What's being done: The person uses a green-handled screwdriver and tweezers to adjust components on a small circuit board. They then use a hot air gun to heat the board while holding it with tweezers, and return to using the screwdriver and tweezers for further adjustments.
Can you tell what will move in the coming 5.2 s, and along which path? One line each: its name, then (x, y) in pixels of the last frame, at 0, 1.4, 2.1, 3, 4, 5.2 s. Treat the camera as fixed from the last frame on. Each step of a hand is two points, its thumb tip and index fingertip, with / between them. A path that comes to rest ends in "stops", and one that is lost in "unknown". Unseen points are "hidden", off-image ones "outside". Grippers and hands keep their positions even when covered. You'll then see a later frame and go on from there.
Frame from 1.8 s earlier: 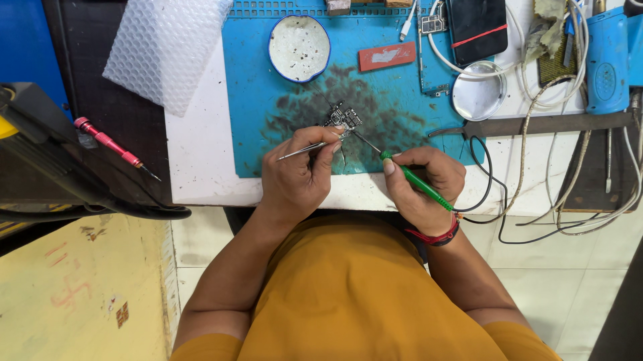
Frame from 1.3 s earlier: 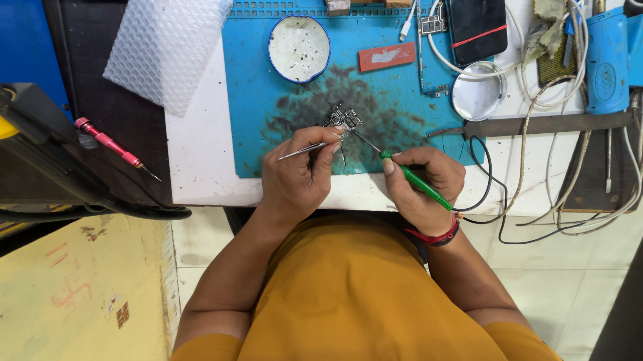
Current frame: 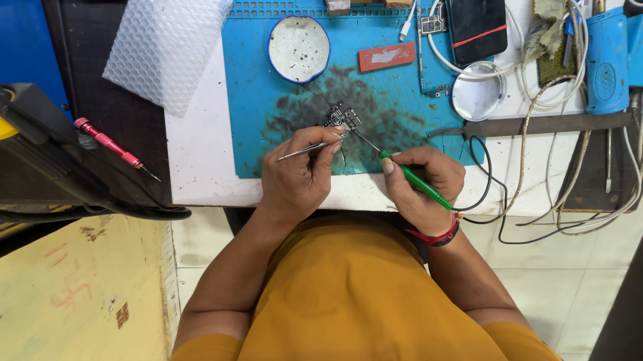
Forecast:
metal tweezers: (313, 146) (306, 146) (274, 175) (285, 133) (305, 135) (303, 137)
green-handled corded tool: (402, 169) (402, 171) (403, 162) (404, 149) (404, 171) (404, 171)
small circuit board: (340, 125) (340, 125) (334, 140) (349, 127) (347, 119) (347, 119)
left hand: (336, 141)/(331, 137) (331, 140)/(324, 135) (302, 160)/(292, 154) (318, 132)/(312, 124) (331, 132)/(326, 130) (329, 133)/(323, 127)
right hand: (388, 160)/(397, 160) (389, 161)/(398, 161) (391, 167)/(387, 151) (389, 161)/(405, 128) (391, 163)/(400, 162) (392, 161)/(400, 161)

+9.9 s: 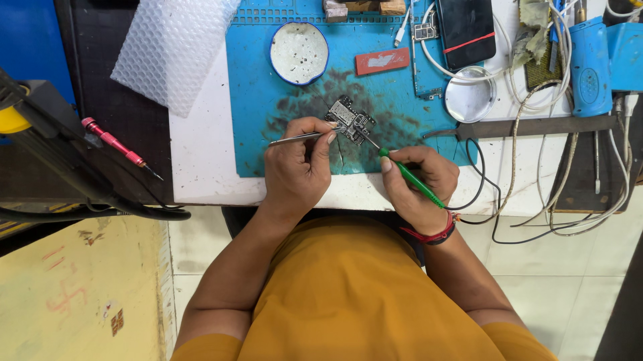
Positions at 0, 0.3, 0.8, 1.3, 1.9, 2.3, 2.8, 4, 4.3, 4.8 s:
green-handled corded tool: (400, 167) (399, 167) (400, 167) (401, 168) (414, 168) (383, 144) (396, 167) (390, 172) stops
right hand: (386, 159)/(395, 156) (386, 158)/(393, 155) (387, 159)/(395, 157) (387, 160)/(394, 156) (392, 156)/(394, 145) (365, 160)/(372, 130) (388, 162)/(393, 153) (379, 164)/(386, 160) stops

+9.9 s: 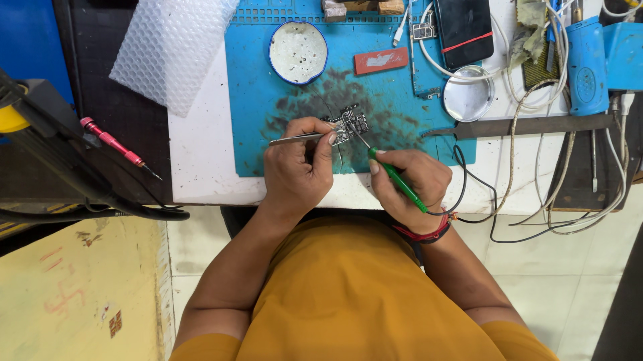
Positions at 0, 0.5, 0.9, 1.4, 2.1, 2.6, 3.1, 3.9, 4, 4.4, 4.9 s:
metal tweezers: (306, 137) (308, 137) (307, 138) (308, 138) (295, 148) (287, 133) (298, 135) stops
green-handled corded tool: (387, 168) (386, 168) (385, 168) (387, 167) (381, 133) (392, 139) (390, 171) stops
left hand: (332, 132)/(326, 130) (332, 133)/(326, 128) (332, 133)/(326, 130) (331, 135)/(325, 131) (314, 146)/(307, 136) (315, 128)/(311, 121) (322, 130)/(319, 125) stops
right hand: (376, 160)/(384, 156) (373, 163)/(381, 156) (373, 162)/(381, 157) (376, 164)/(380, 154) (356, 153)/(367, 121) (380, 152)/(386, 118) (377, 162)/(386, 162) stops

